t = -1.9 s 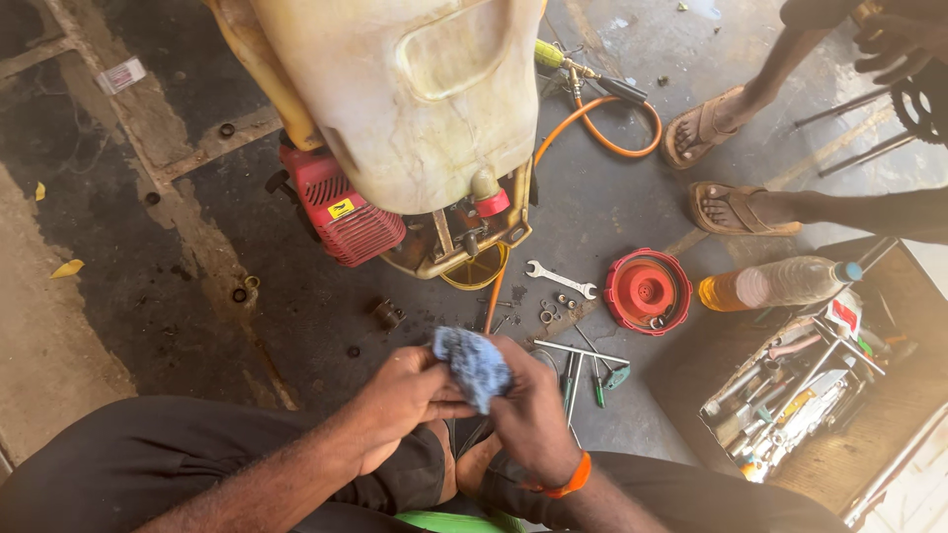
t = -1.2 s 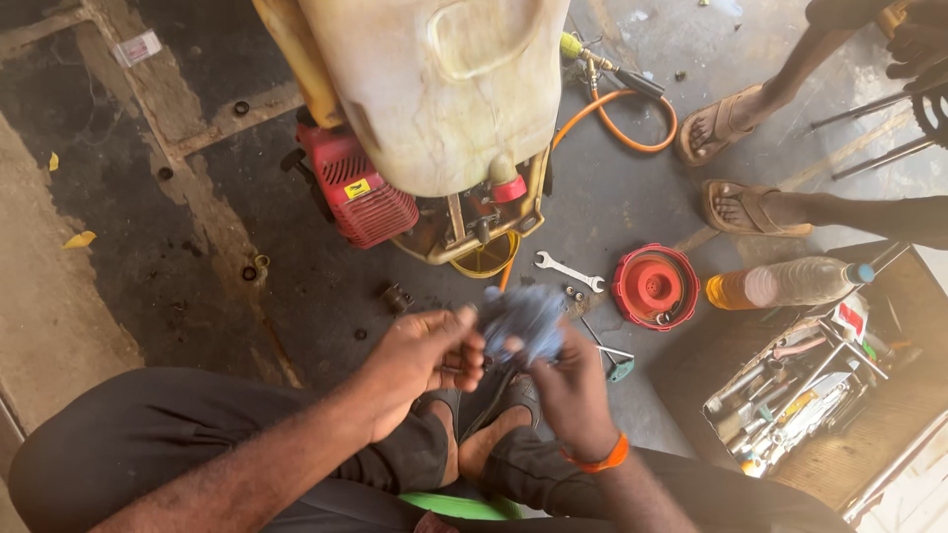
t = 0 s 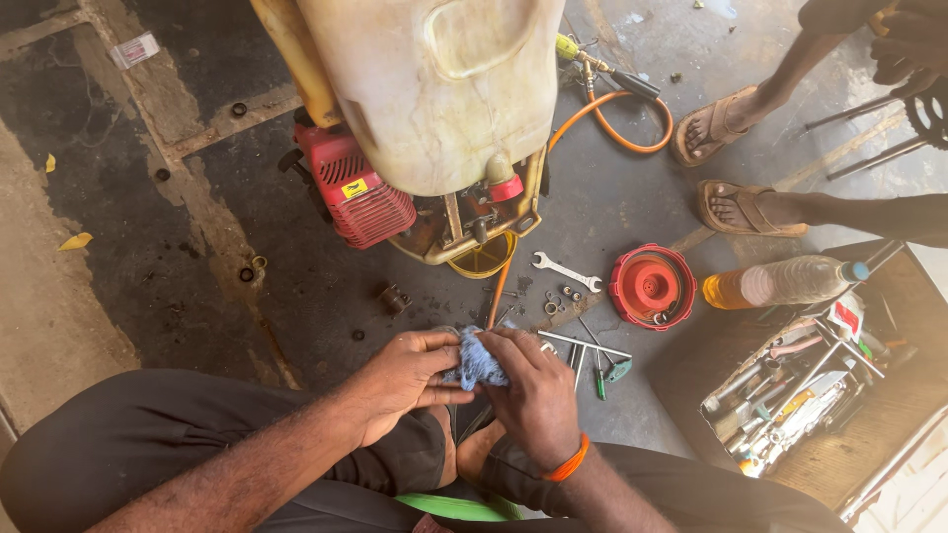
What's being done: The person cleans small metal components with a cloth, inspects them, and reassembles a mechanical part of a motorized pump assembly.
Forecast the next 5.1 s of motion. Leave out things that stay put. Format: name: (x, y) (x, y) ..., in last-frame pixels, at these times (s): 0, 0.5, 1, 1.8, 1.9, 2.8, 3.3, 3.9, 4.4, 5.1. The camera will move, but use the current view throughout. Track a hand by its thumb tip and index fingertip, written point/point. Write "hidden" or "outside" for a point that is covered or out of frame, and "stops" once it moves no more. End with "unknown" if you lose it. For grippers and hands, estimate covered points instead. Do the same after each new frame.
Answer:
blue cloth rag: (477, 360) (482, 349) (485, 368) (587, 379) stops
shiny metal ring: hidden hidden hidden (436, 325) (414, 301) hidden hidden hidden hidden hidden
flanged metal pump housing: (393, 299) (393, 299) (393, 299) (393, 299) (393, 299) (393, 299) (390, 287) (510, 299) (496, 370) (479, 327)
left hand: (460, 344)/(480, 358) (467, 351)/(482, 361) (464, 348)/(469, 358) (425, 317)/(447, 308) (411, 295)/(428, 289) (418, 322)/(397, 298) (401, 307)/(381, 285) (475, 287)/(507, 278) (478, 295)/(483, 344) (444, 290)/(461, 315)
right hand: (476, 383)/(482, 332) (454, 382)/(462, 335) (468, 376)/(470, 339) (652, 303)/(637, 279) (536, 381)/(515, 339) (481, 334)/(490, 319) (551, 318)/(567, 311) (558, 301)/(567, 302) (554, 298)/(556, 303) (598, 278)/(605, 273)

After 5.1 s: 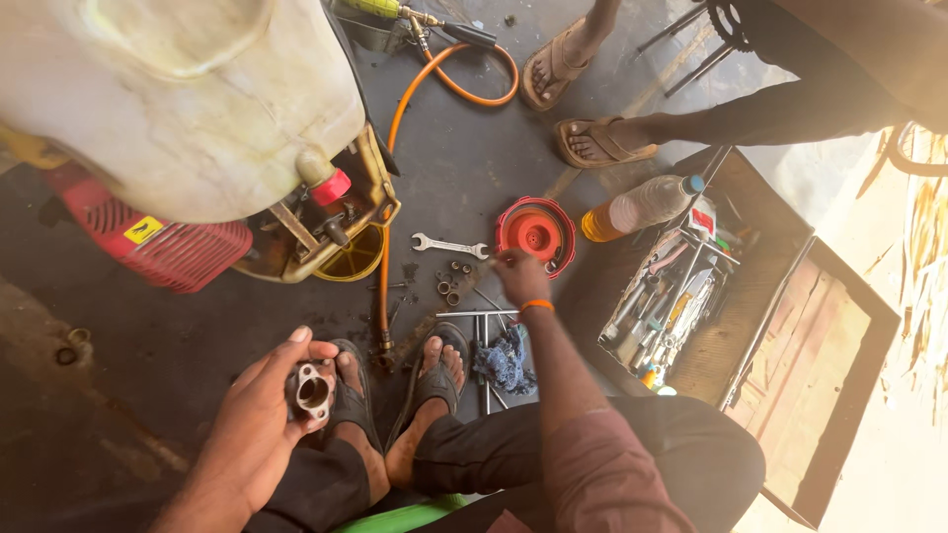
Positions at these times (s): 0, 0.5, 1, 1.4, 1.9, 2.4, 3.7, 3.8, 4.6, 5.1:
flanged metal pump housing: (310, 391) (323, 339) (323, 341) (316, 357) (319, 368) (290, 378) (159, 452) (161, 452) (220, 455) (226, 468)
white washer: hidden hidden hidden (567, 232) (570, 236) hidden hidden hidden (351, 357) (342, 363)
left hand: (298, 336)/(328, 357) (305, 318)/(335, 336) (309, 319)/(339, 339) (307, 323)/(336, 343) (304, 330)/(334, 349) (310, 328)/(339, 345) (266, 337)/(310, 352) (267, 338)/(311, 353) (298, 359)/(328, 360) (332, 366)/(344, 378)
right hand: (493, 263)/(500, 256) (541, 270)/(557, 254) (549, 264)/(561, 259) (570, 231)/(564, 230) (568, 232)/(565, 244) (550, 276)/(561, 271) (275, 462)/(269, 403) (256, 472)/(254, 411) (351, 355)/(333, 341) (345, 363)/(351, 361)

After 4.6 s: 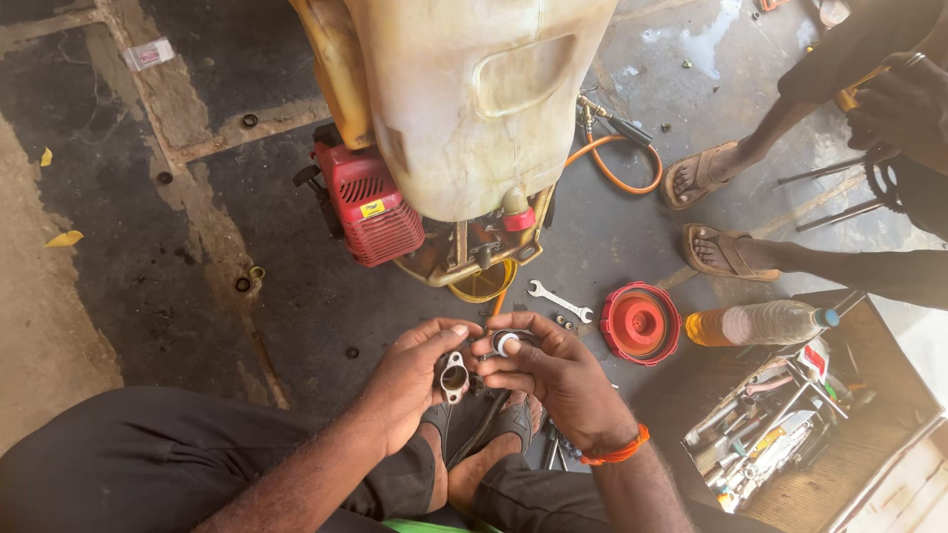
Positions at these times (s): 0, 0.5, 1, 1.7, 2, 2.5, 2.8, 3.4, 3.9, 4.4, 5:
white washer: (507, 343) (490, 348) (487, 338) (473, 332) (472, 338) (469, 347) hidden hidden hidden hidden hidden
black rubber seal: (496, 343) hidden hidden hidden hidden hidden hidden (493, 350) (454, 368) hidden hidden
left hand: (457, 332)/(477, 342) (485, 347)/(485, 361) (477, 343)/(485, 349) (464, 334)/(470, 348) (464, 338)/(470, 351) (447, 321)/(468, 338) (443, 320)/(464, 336) (445, 320)/(463, 337) (443, 324)/(464, 342) (451, 326)/(463, 337) (439, 321)/(459, 337)
right hand: (511, 341)/(491, 326) (495, 348)/(494, 349) (495, 345)/(494, 349) (504, 330)/(495, 334) (486, 340)/(479, 341) (467, 368)/(473, 356) (446, 383)/(453, 368) (498, 346)/(484, 331) (463, 368)/(471, 357) (459, 376)/(467, 366) (513, 336)/(502, 330)

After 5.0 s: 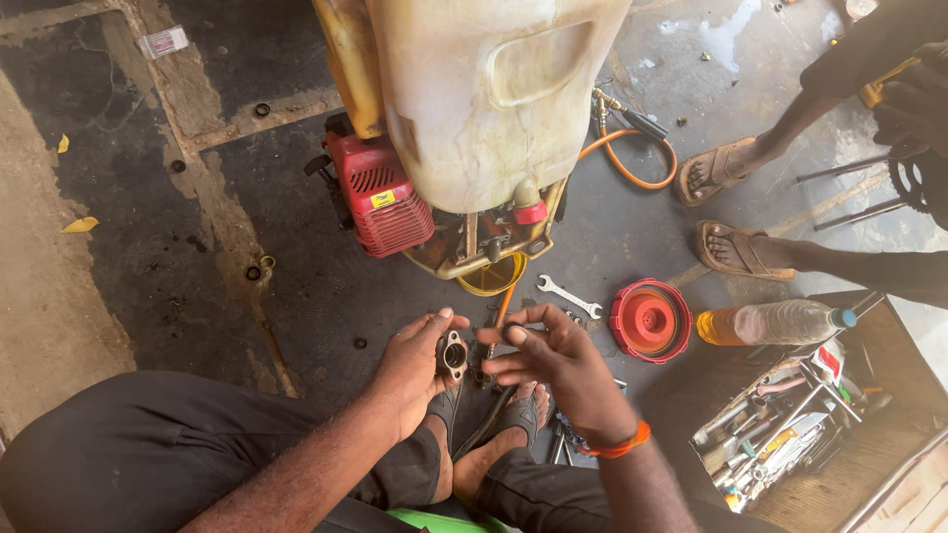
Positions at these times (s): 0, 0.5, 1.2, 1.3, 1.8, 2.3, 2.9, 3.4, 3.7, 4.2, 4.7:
left hand: (445, 315)/(465, 331) (437, 313)/(459, 327) (441, 317)/(457, 328) (442, 312)/(458, 324) (440, 311)/(458, 325) (447, 313)/(465, 330) (429, 304)/(452, 322) (429, 306)/(452, 318) (426, 304)/(447, 316) (444, 310)/(462, 327) (439, 300)/(461, 320)
right hand: (519, 331)/(508, 325) (456, 373)/(461, 352) (448, 360)/(453, 354) (452, 365)/(458, 356) (559, 333)/(569, 324) (541, 327)/(550, 321) (480, 348)/(468, 341) (441, 374)/(442, 355) (545, 301)/(548, 291) (550, 347)/(561, 339) (524, 310)/(516, 306)

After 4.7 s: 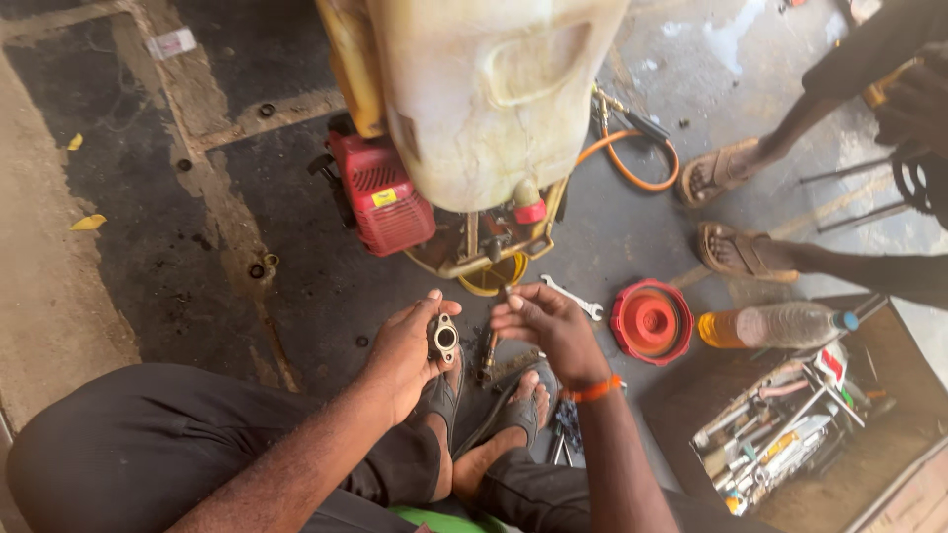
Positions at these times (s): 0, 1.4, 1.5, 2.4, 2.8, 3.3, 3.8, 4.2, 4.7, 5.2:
flanged metal pump housing: (444, 338) (452, 330) (458, 330) (464, 330) (438, 319) (439, 319) (444, 329) (424, 372) (467, 436) (469, 374)
left hand: (434, 295)/(456, 316) (461, 312)/(463, 320) (462, 316)/(463, 324) (463, 305)/(466, 313) (433, 293)/(442, 286) (425, 290)/(450, 288) (424, 280)/(447, 294) (413, 261)/(478, 323) (480, 340)/(500, 435) (491, 339)/(491, 354)
right hand: (518, 307)/(511, 303) (471, 337)/(440, 317) (489, 331)/(467, 316) (527, 296)/(525, 292) (455, 320)/(454, 289) (424, 349)/(448, 285) (429, 363)/(446, 294) (450, 412)/(424, 332) (491, 463)/(470, 406) (562, 315)/(569, 297)

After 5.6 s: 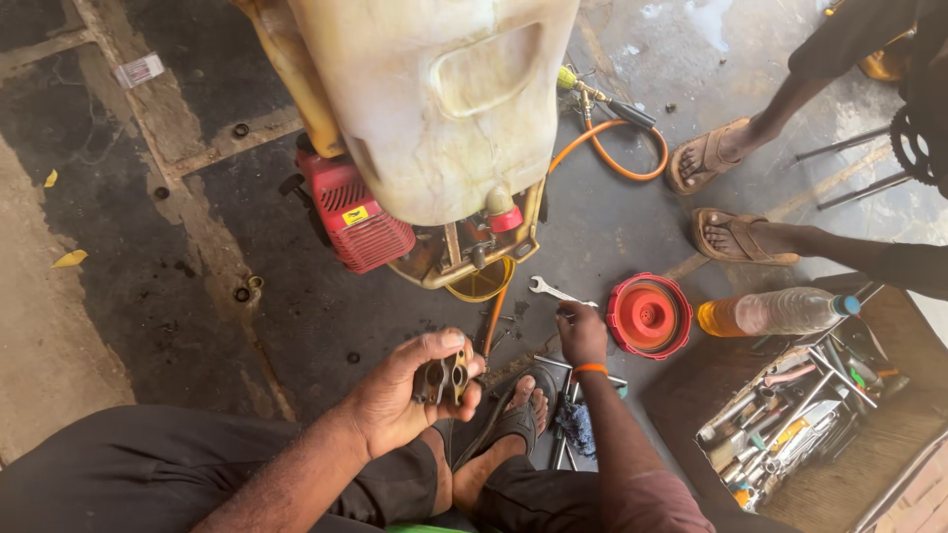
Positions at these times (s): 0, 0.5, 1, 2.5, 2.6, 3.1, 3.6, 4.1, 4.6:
flanged metal pump housing: (441, 376) (425, 353) (424, 363) (445, 389) (446, 395) (449, 391) (449, 377) stops
small metal valve: (564, 312) (516, 311) (440, 341) hidden hidden hidden hidden hidden hidden
left hand: (448, 334)/(461, 352) (426, 315)/(439, 325) (423, 324)/(454, 326) (456, 348)/(483, 373) (460, 359)/(490, 385) (463, 354)/(483, 380) (458, 337)/(464, 348) (456, 329)/(459, 352) (445, 323)/(453, 350)
right hand: (556, 315)/(559, 304) (539, 310)/(515, 301) (453, 382)/(451, 344) (479, 381)/(457, 345) (477, 390)/(456, 366) (482, 384)/(457, 371) (472, 363)/(461, 361) (457, 389)/(466, 360) (443, 390)/(453, 360)

